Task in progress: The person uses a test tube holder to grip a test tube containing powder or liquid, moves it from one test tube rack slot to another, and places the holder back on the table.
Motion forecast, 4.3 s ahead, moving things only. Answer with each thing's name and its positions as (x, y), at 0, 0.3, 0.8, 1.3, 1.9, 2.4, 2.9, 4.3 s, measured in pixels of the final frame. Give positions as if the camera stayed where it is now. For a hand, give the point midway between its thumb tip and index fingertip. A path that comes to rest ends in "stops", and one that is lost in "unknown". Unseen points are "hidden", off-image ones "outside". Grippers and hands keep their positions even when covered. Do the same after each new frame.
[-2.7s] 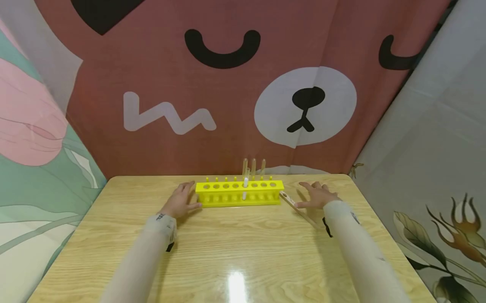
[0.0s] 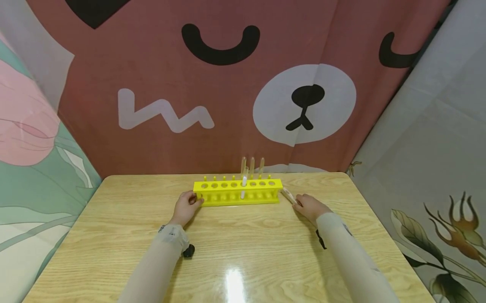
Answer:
wooden test tube holder: (292, 200) (293, 197) (295, 192) (296, 186) (294, 183) (287, 180) (279, 178) (264, 172)
right hand: (299, 207) (299, 205) (301, 200) (300, 194) (299, 192) (292, 190) (284, 189) (270, 187)

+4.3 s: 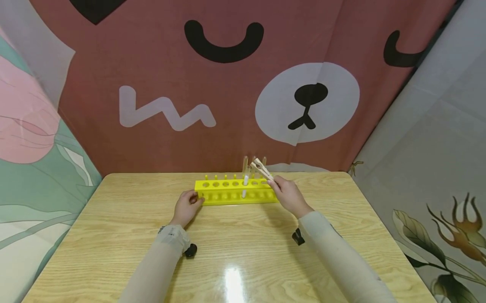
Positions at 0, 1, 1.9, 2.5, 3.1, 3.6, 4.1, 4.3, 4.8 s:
wooden test tube holder: (266, 172) (259, 172) (256, 176) (256, 178) (256, 178) (256, 178) (256, 178) (256, 178) (256, 174)

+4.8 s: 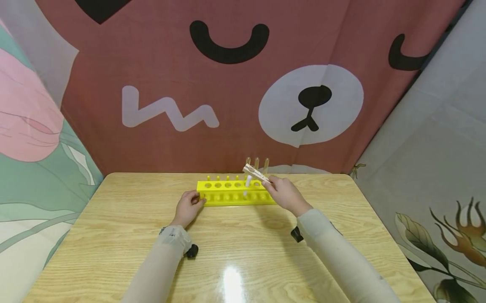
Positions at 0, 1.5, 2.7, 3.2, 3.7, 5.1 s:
wooden test tube holder: (259, 175) (266, 163) (254, 167) (252, 170) (250, 173) (249, 178)
glass test tube with white powder: (249, 180) (252, 169) (243, 171) (241, 175) (240, 179) (239, 183)
right hand: (267, 188) (273, 175) (262, 179) (261, 183) (259, 186) (257, 190)

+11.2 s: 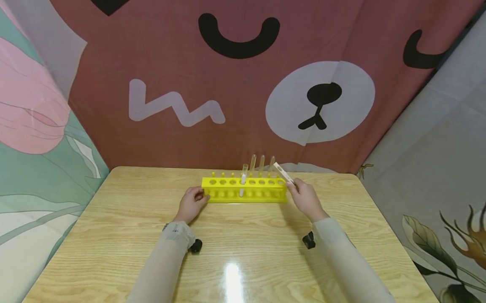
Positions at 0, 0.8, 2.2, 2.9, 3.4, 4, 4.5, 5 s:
wooden test tube holder: (286, 176) (296, 179) (299, 195) (298, 198) stops
right hand: (291, 187) (301, 189) (303, 200) (303, 202) (303, 203) (303, 206) stops

